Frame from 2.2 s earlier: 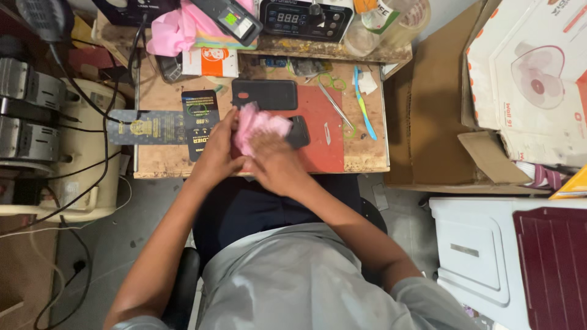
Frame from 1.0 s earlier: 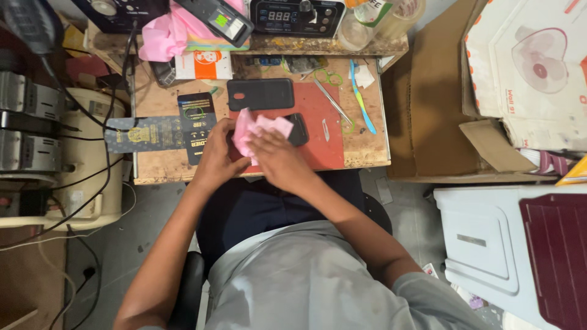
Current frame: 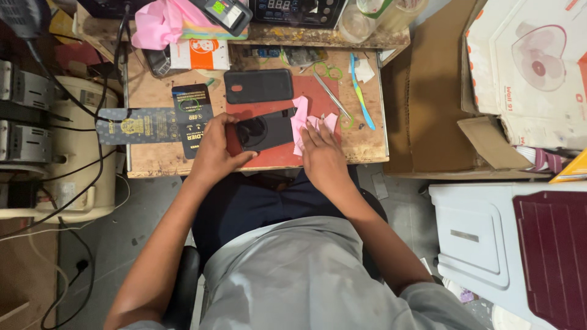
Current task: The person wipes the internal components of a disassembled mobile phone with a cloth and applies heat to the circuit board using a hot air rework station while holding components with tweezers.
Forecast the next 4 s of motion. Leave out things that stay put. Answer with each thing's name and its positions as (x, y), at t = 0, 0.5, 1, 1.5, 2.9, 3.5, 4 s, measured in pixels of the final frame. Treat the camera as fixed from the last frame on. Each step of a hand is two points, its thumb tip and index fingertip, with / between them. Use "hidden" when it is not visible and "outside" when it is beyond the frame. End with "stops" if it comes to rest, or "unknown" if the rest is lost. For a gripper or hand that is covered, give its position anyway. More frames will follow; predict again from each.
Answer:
black opened smartphone: (269, 130) (266, 132) (277, 129) (275, 129) (271, 130) (272, 141) (267, 147)
small pink cloth: (301, 119) (282, 125) (242, 134) (238, 128) (315, 127) (290, 122) (271, 126)
stained pink cloth: (322, 125) (310, 133) (277, 134) (264, 117) hidden (314, 128) (315, 130)
left hand: (254, 155)/(232, 119) (255, 160)/(231, 118) (243, 159)/(232, 118) (244, 155)/(230, 116) (243, 151)/(243, 129) (236, 153)/(254, 139) (252, 165)/(250, 132)
right hand: (304, 148)/(304, 129) (286, 162)/(283, 141) (257, 172)/(250, 150) (241, 154)/(234, 132) (330, 135)/(329, 123) (299, 137)/(296, 129) (279, 159)/(274, 148)

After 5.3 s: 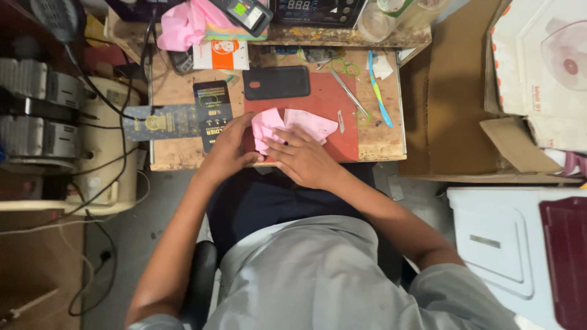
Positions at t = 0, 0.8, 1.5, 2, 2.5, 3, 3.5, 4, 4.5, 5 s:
small pink cloth: (268, 126) (278, 144) (269, 133) (279, 102) (319, 40) stops
stained pink cloth: (311, 125) (310, 133) (301, 148) (253, 138) (301, 96) (297, 95) (335, 76) stops
metal tweezers: (349, 93) (349, 93) (349, 93) (349, 93) (349, 93) (349, 93) (349, 93) (366, 102) (363, 102) (361, 102)
left hand: (260, 160)/(253, 114) (262, 160)/(254, 117) (262, 157)/(260, 114) (263, 157)/(266, 124) (265, 156)/(259, 116) (266, 158)/(262, 120) (264, 147)/(259, 117) (253, 134)/(251, 125) (252, 133)/(247, 126) (249, 131)/(243, 123)
right hand: (279, 162)/(271, 148) (289, 164)/(281, 156) (298, 114)/(294, 96) (291, 112)/(286, 107) (361, 96)/(359, 89) (301, 108)/(303, 99) (371, 95)/(372, 84) (356, 108)/(361, 99) (337, 115)/(343, 117) (337, 112)/(344, 109)

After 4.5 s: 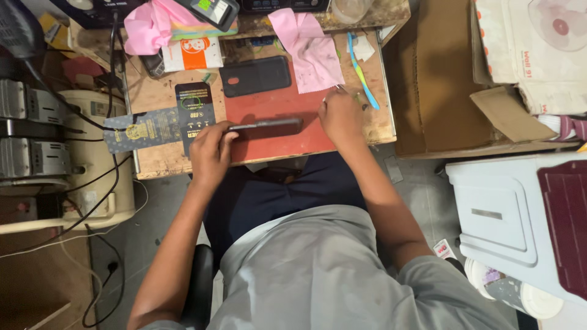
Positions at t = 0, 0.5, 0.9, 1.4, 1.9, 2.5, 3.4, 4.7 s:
metal tweezers: (342, 90) (339, 90) (341, 89) (345, 99) (363, 105) (336, 110) (317, 119) (281, 112)
left hand: (236, 131)/(230, 125) (233, 130)/(225, 123) (232, 131)/(224, 120) (236, 133)/(231, 117) (254, 157)/(231, 113) (248, 146)/(230, 113) (248, 147)/(229, 111) (239, 139)/(229, 123)
right hand: (323, 105)/(330, 106) (323, 102)/(330, 98) (342, 96)/(345, 94) (359, 114)/(360, 112) (365, 106)/(365, 103) (314, 112)/(314, 106) (297, 115)/(301, 108) (270, 116)/(270, 112)

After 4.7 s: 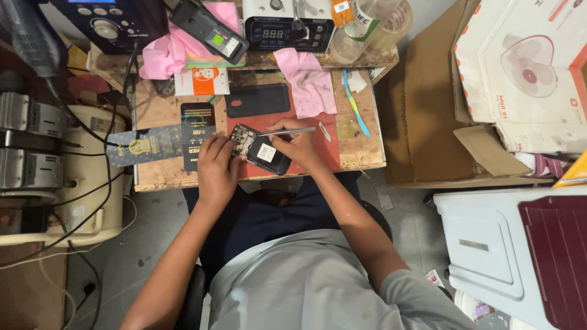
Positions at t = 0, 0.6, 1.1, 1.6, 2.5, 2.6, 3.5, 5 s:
metal tweezers: (287, 132) (290, 129) (291, 128) (297, 142) (298, 142) (298, 142) (300, 136) (298, 132)
left hand: (241, 158)/(232, 142) (236, 152)/(227, 137) (270, 191)/(227, 129) (264, 195)/(240, 133) stops
right hand: (270, 138)/(270, 134) (280, 137)/(276, 133) (279, 135)/(276, 132) (285, 148)/(283, 143) (285, 146)/(283, 142) (286, 146)/(283, 142) (284, 142)/(283, 136) (282, 135)/(282, 133)

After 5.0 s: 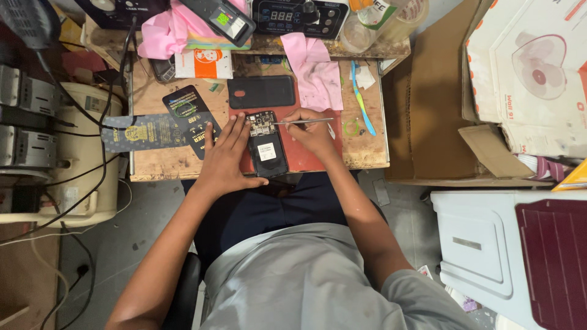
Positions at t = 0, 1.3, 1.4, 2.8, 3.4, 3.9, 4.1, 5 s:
black opened smartphone: (266, 144) (266, 143) (266, 143) (271, 132) stops
metal tweezers: (304, 122) (302, 121) (302, 121) (319, 114) stops
black hot air gun handpiece: (31, 22) (31, 22) (31, 22) (31, 22) (31, 22) (31, 22) (23, 12) outside
left hand: (265, 185)/(246, 122) (266, 184)/(246, 121) (266, 185)/(246, 121) (292, 169)/(245, 115) (274, 159)/(248, 114) (190, 97)/(151, 84) (81, 45)/outside (47, 37)/outside
right hand: (287, 125)/(287, 122) (286, 125)/(285, 121) (286, 125)/(285, 121) (303, 114)/(302, 111) stops

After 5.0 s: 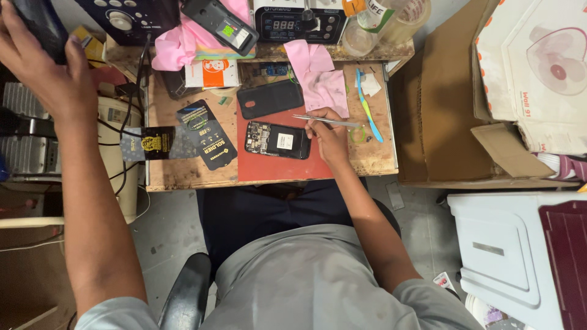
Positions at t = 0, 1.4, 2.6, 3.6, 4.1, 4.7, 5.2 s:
metal tweezers: (327, 121) (337, 121) (226, 137) (211, 154) (342, 134) (342, 144) (340, 145)
black hot air gun handpiece: (40, 27) (4, 50) (205, 129) (182, 150) (176, 147) (180, 143) (176, 142)
left hand: (70, 59)/(15, 21) (20, 68)/(35, 70) (187, 165)/(178, 169) (217, 150)/(211, 137) (218, 152)/(208, 133) (210, 149)/(207, 137) (202, 147)/(202, 138)
right hand: (311, 120)/(310, 118) (324, 110)/(316, 104) (222, 140)/(214, 123) (196, 163)/(196, 132) (337, 119)/(329, 101) (332, 130)/(332, 115) (327, 133)/(325, 124)

